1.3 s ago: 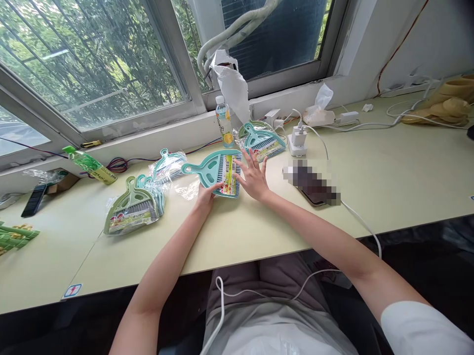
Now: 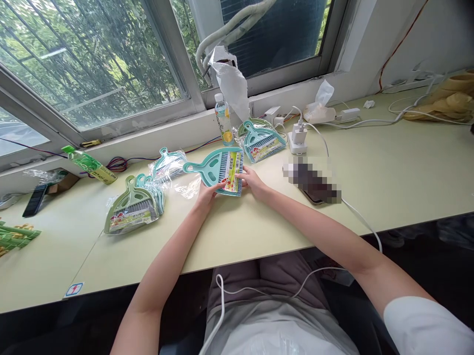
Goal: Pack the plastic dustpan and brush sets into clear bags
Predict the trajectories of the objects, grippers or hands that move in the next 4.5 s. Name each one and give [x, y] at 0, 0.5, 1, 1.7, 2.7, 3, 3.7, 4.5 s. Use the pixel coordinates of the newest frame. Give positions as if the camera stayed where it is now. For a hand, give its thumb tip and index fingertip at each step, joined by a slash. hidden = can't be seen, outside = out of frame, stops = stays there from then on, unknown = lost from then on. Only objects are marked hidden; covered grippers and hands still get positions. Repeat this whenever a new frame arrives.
teal dustpan and brush set with label: [221, 172] [221, 171] [227, 165] [234, 168] [218, 169] [226, 166] [229, 155] [232, 153]
clear plastic bag: [189, 185] [189, 185] [189, 185] [197, 184] [195, 146] [210, 149] [219, 145] [224, 146]
left hand: [226, 184]/[217, 169] [227, 183]/[216, 169] [209, 173]/[199, 166] [207, 181]/[204, 179] [167, 171]/[166, 169] [210, 170]/[212, 163] [214, 167]/[220, 161] [232, 181]/[203, 158]
right hand: [234, 175]/[232, 168] [232, 177]/[233, 169] [239, 171]/[240, 163] [244, 173]/[244, 165] [226, 177]/[232, 169] [231, 173]/[237, 166] [237, 166]/[242, 157] [244, 153]/[243, 154]

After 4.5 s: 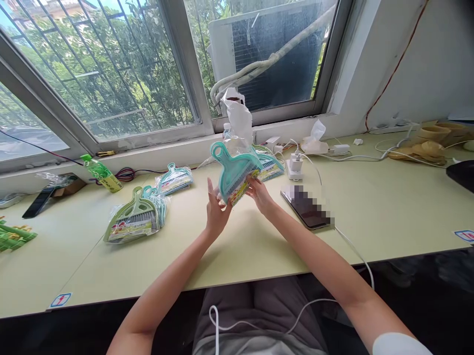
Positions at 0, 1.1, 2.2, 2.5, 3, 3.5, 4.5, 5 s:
teal dustpan and brush set with label: [236, 175] [235, 179] [234, 179] [242, 171] [233, 177] [230, 180] [221, 181] [226, 189]
clear plastic bag: [230, 169] [232, 168] [229, 170] [234, 159] [228, 168] [228, 173] [222, 183] [226, 190]
left hand: [234, 200]/[211, 177] [233, 199]/[217, 182] [233, 198]/[223, 186] [223, 190]/[230, 183] [233, 195]/[224, 189] [227, 191]/[222, 184] [217, 192]/[214, 186] [218, 199]/[220, 192]
right hand: [247, 176]/[245, 176] [245, 184]/[248, 180] [242, 185]/[251, 176] [248, 178]/[257, 171] [241, 184]/[251, 176] [238, 187]/[248, 178] [247, 178]/[244, 180] [246, 184]/[242, 189]

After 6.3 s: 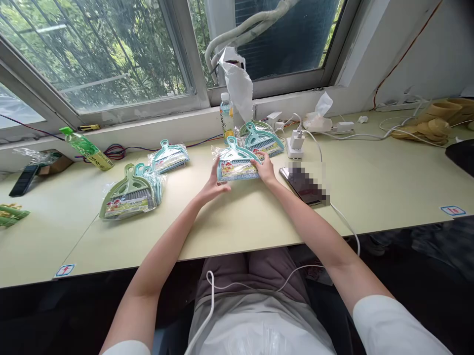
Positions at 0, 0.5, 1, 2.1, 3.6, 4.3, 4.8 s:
teal dustpan and brush set with label: [237, 164] [237, 162] [226, 166] [165, 198] [131, 187] [141, 174] [141, 209]
clear plastic bag: [236, 164] [236, 162] [225, 166] [164, 198] [132, 188] [142, 175] [138, 212]
teal plastic dustpan: [262, 140] [262, 140] [262, 140] [262, 140] [265, 137] [253, 142] [255, 132]
small teal hand brush: [262, 139] [262, 139] [262, 139] [262, 139] [263, 139] [250, 149] [249, 144]
colorful paper label card: [267, 148] [267, 148] [267, 148] [267, 148] [267, 147] [257, 153] [256, 149]
clear plastic bag: [263, 142] [263, 142] [263, 142] [263, 142] [262, 141] [246, 152] [244, 150]
left hand: [233, 187]/[219, 155] [230, 178]/[232, 172] [215, 171]/[205, 163] [120, 211]/[112, 213] [121, 195]/[128, 190] [141, 178]/[137, 179] unknown
right hand: [251, 159]/[257, 153] [251, 158]/[257, 155] [238, 167]/[242, 152] [173, 210]/[178, 199] [235, 155]/[236, 145] [235, 168]/[229, 160] [232, 168]/[225, 160]

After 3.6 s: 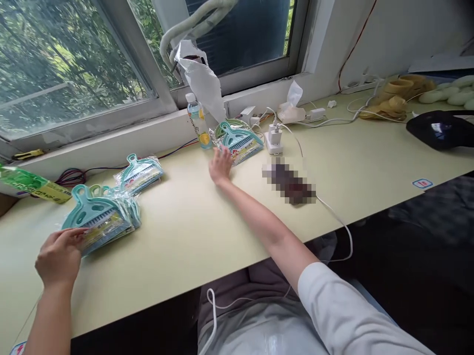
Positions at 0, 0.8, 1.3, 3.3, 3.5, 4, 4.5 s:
teal dustpan and brush set with label: [96, 221] [108, 201] [116, 242] stops
clear plastic bag: [98, 223] [110, 203] [113, 248] stops
teal plastic dustpan: [241, 142] [227, 159] [223, 158] [203, 179] [200, 185] [206, 177] [201, 175]
small teal hand brush: [240, 141] [227, 158] [222, 157] [202, 179] [199, 185] [204, 178] [200, 176]
colorful paper label card: [245, 150] [235, 162] [232, 163] [217, 182] [216, 186] [217, 181] [215, 177]
clear plastic bag: [239, 143] [224, 160] [220, 161] [198, 171] [187, 173] [85, 181] [113, 201]
left hand: [81, 237]/[90, 228] [106, 209]/[102, 210] unknown
right hand: [214, 161]/[213, 150] [216, 175]/[209, 167] [212, 178]/[203, 170] [213, 174]/[215, 167] [213, 178]/[212, 170] [218, 172]/[219, 165] [217, 169]/[217, 165]

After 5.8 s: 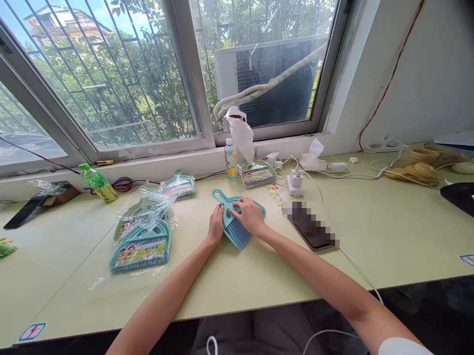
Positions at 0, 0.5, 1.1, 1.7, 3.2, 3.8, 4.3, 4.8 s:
teal plastic dustpan: [238, 220] [223, 220] [219, 223] [219, 223] [249, 229] [247, 226] [239, 209] [229, 205]
small teal hand brush: [236, 220] [244, 217] [253, 215] [254, 218] [248, 230] [246, 228] [240, 209] [229, 205]
colorful paper label card: [276, 194] [276, 194] [276, 194] [276, 194] [276, 194] [276, 194] [279, 199] [265, 195]
left hand: [224, 205]/[228, 208] [212, 204]/[214, 207] [210, 209]/[205, 217] [210, 209]/[207, 216] [224, 218]/[232, 216] [229, 213]/[230, 205] [235, 213]/[230, 205] [221, 205]/[219, 203]

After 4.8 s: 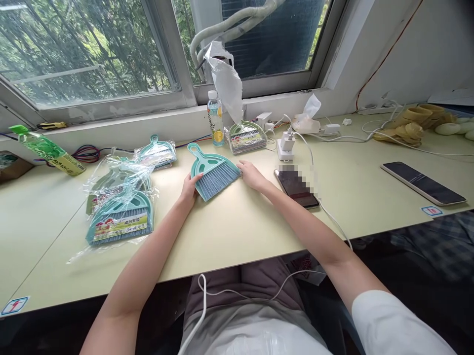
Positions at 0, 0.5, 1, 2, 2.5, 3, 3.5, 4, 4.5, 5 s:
colorful paper label card: [253, 161] [238, 157] [230, 183] [220, 178] [221, 176] [221, 176] [221, 175] [222, 174] stops
left hand: [204, 174]/[202, 171] [207, 173]/[205, 171] [208, 172]/[209, 170] [210, 180]/[206, 170] [209, 180]/[205, 170] [210, 180]/[206, 170] [210, 180]/[206, 168] [211, 180]/[203, 165] [211, 179]/[205, 164] [160, 172]/[153, 157]
right hand: [245, 172]/[235, 167] [241, 156]/[234, 153] [230, 177]/[223, 183] [232, 164]/[239, 152] [225, 172]/[225, 168] stops

